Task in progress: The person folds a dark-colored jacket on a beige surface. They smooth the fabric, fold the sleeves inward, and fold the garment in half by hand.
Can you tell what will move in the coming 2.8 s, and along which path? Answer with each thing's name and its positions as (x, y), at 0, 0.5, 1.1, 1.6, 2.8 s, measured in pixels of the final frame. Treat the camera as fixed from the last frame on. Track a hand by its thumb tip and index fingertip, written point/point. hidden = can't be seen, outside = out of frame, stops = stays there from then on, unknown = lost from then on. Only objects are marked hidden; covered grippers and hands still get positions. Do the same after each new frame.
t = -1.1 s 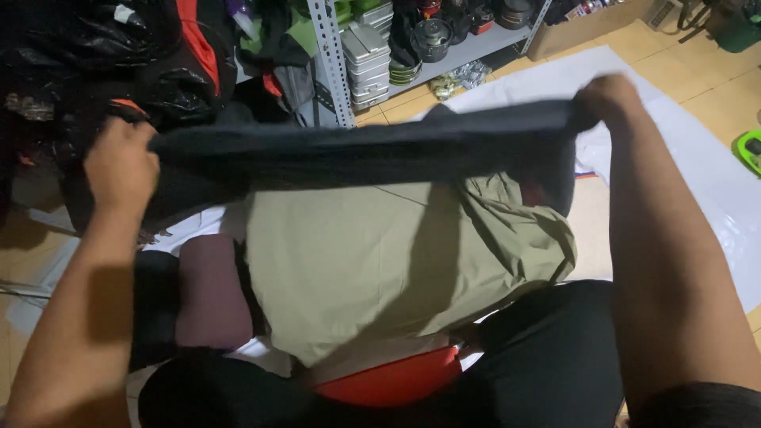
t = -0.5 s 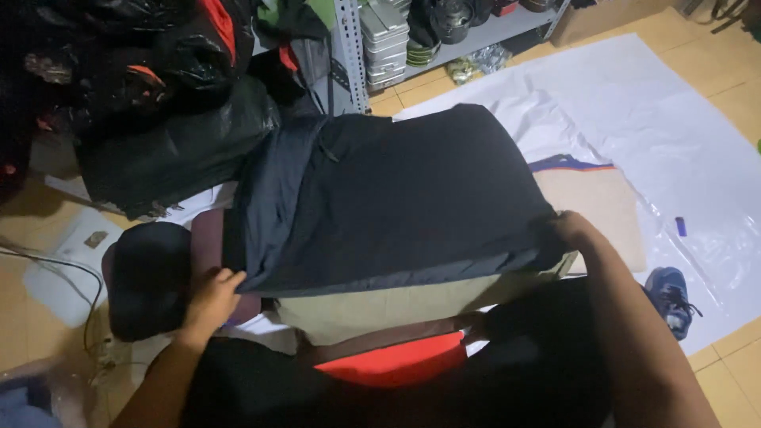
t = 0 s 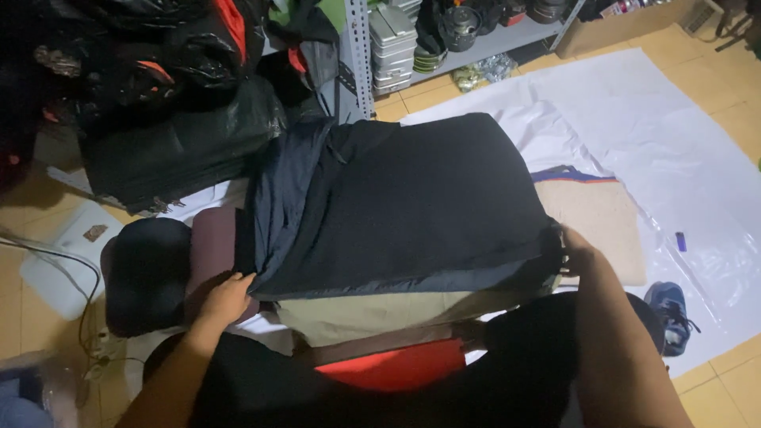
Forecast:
dark navy jacket: (404, 208) (403, 209) (397, 195) (392, 209) (405, 215)
left hand: (249, 295)/(255, 274) (279, 253)/(256, 246) (300, 270)/(312, 243) (297, 269)/(290, 252) (285, 300)/(298, 279)
right hand: (559, 236)/(564, 241) (444, 188)/(451, 172) (303, 154)/(277, 157) (358, 150)/(358, 148) (485, 172)/(493, 174)

